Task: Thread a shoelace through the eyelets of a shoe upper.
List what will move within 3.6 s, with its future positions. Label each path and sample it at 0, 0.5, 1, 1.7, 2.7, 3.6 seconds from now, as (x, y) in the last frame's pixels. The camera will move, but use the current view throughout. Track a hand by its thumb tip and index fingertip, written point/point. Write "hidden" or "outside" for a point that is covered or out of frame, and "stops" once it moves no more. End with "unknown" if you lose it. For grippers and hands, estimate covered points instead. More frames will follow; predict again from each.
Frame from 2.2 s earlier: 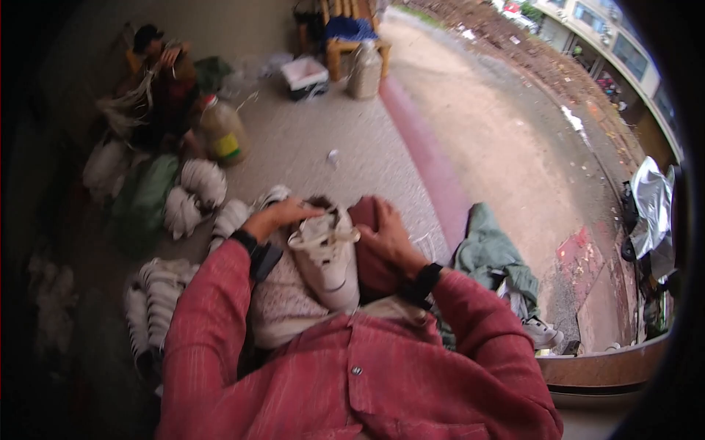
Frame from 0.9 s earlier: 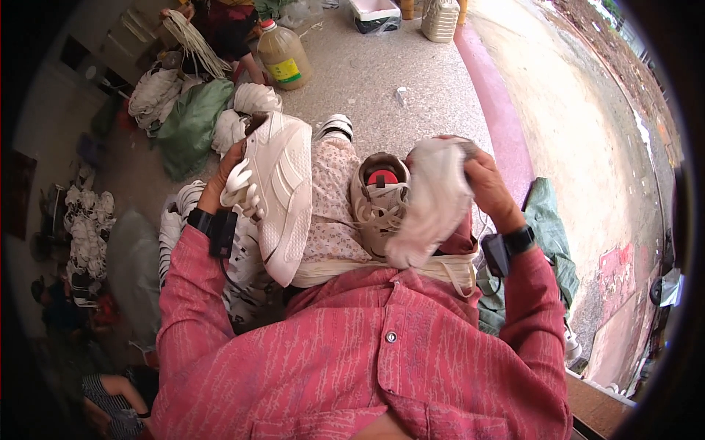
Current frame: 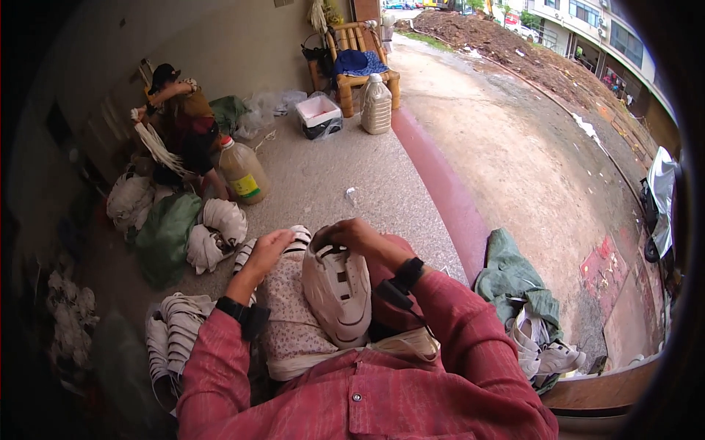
left hand: (291, 235)/(295, 232) (326, 243)/(328, 234) (329, 250)/(324, 240) (326, 261)/(327, 259) (348, 274)/(345, 253) (307, 298)/(307, 314)
right hand: (331, 237)/(324, 234) (332, 246)/(325, 238) (343, 248)/(331, 241) (336, 246)/(335, 241) (402, 349)/(398, 340) (480, 264)/(474, 271)

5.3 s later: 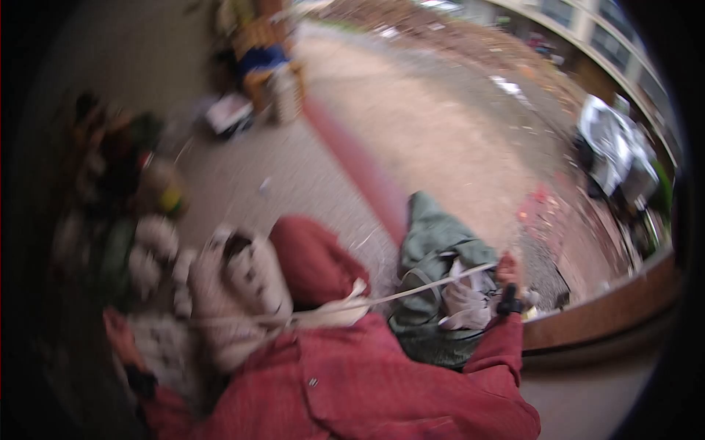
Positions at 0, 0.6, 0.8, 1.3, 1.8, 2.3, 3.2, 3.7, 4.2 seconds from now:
flat white shoelace: (342, 308) (201, 323) (211, 316) (240, 299) (269, 280) (269, 281) (263, 282) stops
left hand: (108, 313)/(109, 306) (187, 273)/(196, 267) (241, 263)/(238, 243) (246, 246)/(245, 234) (264, 286)/(262, 281) (265, 286)/(264, 283) (261, 290)/(255, 281) stops
right hand: (509, 255)/(506, 254) (366, 212)/(365, 207) (284, 235)/(284, 233) (267, 236)/(266, 232) (282, 276)/(278, 272) (280, 280)/(278, 276) (281, 282)/(272, 276) (274, 281)/(265, 279) (271, 282)/(266, 277)

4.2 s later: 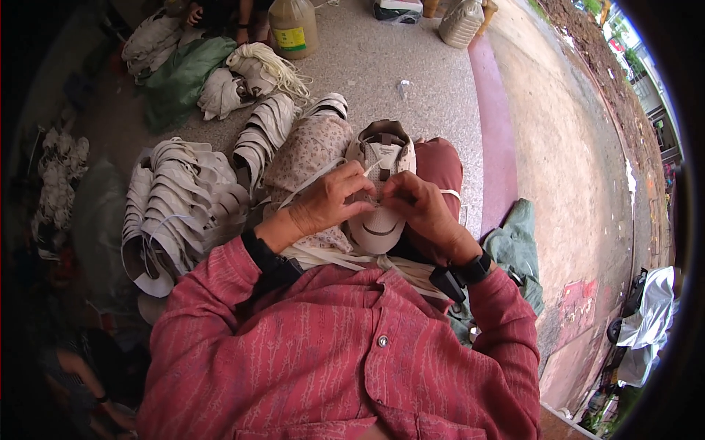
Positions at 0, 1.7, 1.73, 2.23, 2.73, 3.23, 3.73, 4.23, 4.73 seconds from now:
flat white shoelace: (377, 198) (380, 202) (381, 202) (382, 200) (379, 199) (380, 196) (375, 197) (379, 197) (393, 203)
left hand: (366, 208)/(370, 191) (335, 189)/(336, 177) (353, 201)/(356, 188) (306, 184)/(304, 180) (136, 216)/(138, 210) (135, 194)/(140, 201) (104, 211)/(100, 201) (210, 153)/(219, 137) (389, 189)/(391, 182)
right hand: (388, 202)/(387, 193) (413, 217)/(418, 206) (411, 219)/(418, 213) (525, 212)/(510, 211) (596, 258)/(597, 244) (557, 275)/(553, 268) (545, 259)/(538, 254) (488, 183)/(496, 156) (409, 207)/(410, 204)

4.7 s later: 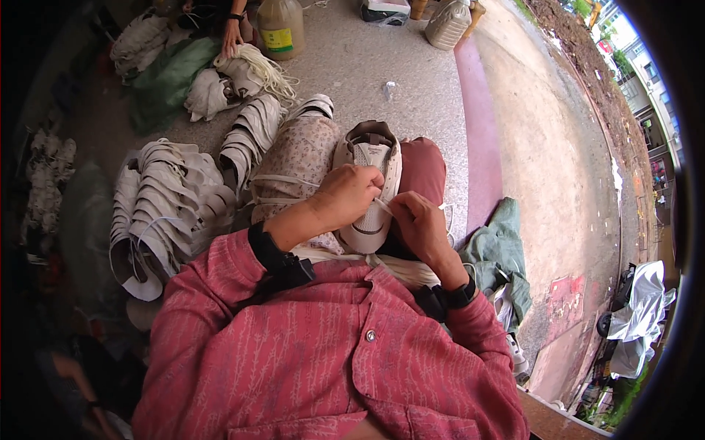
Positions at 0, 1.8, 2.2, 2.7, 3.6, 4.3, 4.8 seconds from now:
flat white shoelace: (380, 203) (362, 202) (350, 199) (373, 203) (372, 201) (352, 192) (353, 196)
left hand: (377, 189)/(379, 183) (339, 142)/(340, 139) (317, 162)/(317, 136) (352, 213)/(343, 218) (352, 209)/(342, 209) (339, 194)/(348, 182) (342, 200)/(349, 188)
right hand: (397, 207)/(398, 204) (388, 215)/(395, 198) (371, 202)/(368, 189) (417, 173)/(402, 176) (381, 203)/(376, 206) (385, 214)/(378, 207) (451, 253)/(448, 238)

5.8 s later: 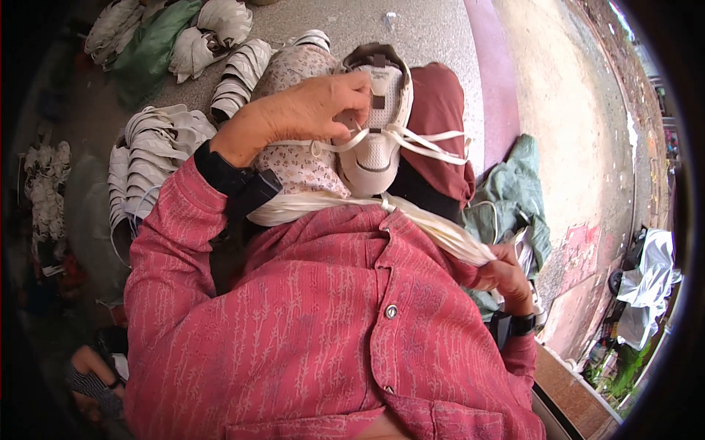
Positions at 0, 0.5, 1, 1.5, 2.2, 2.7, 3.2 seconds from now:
bundle of white shoelaces: (380, 206) (355, 208) stops
left hand: (345, 132)/(356, 119) (352, 133)/(357, 122) (353, 128)/(351, 120) (353, 126)/(351, 117) (379, 110)/(376, 113) (375, 76)/(391, 87) (367, 72)/(383, 80)
right hand: (482, 265)/(471, 263) (407, 127)/(397, 116) (373, 124)/(360, 122) (371, 113)/(368, 109) (404, 133)/(406, 127) (414, 83)/(400, 77) (392, 68)/(390, 67)

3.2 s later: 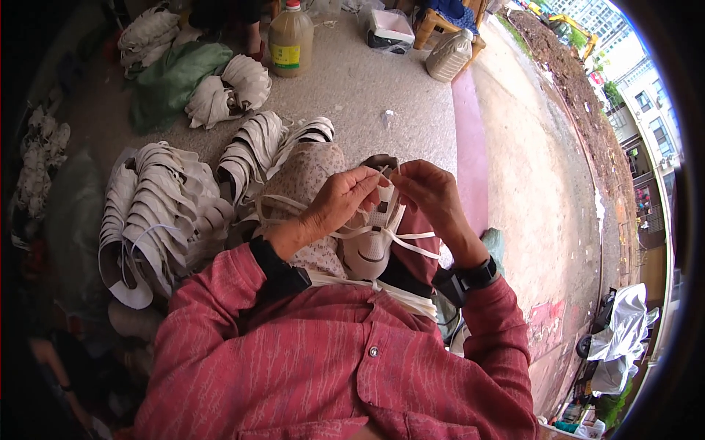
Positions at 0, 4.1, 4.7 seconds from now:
left hand: (379, 179)/(387, 186) (182, 146)/(191, 152) (371, 217)/(373, 211)
right hand: (397, 178)/(395, 176) (551, 229)/(549, 223) (404, 231)/(401, 230)

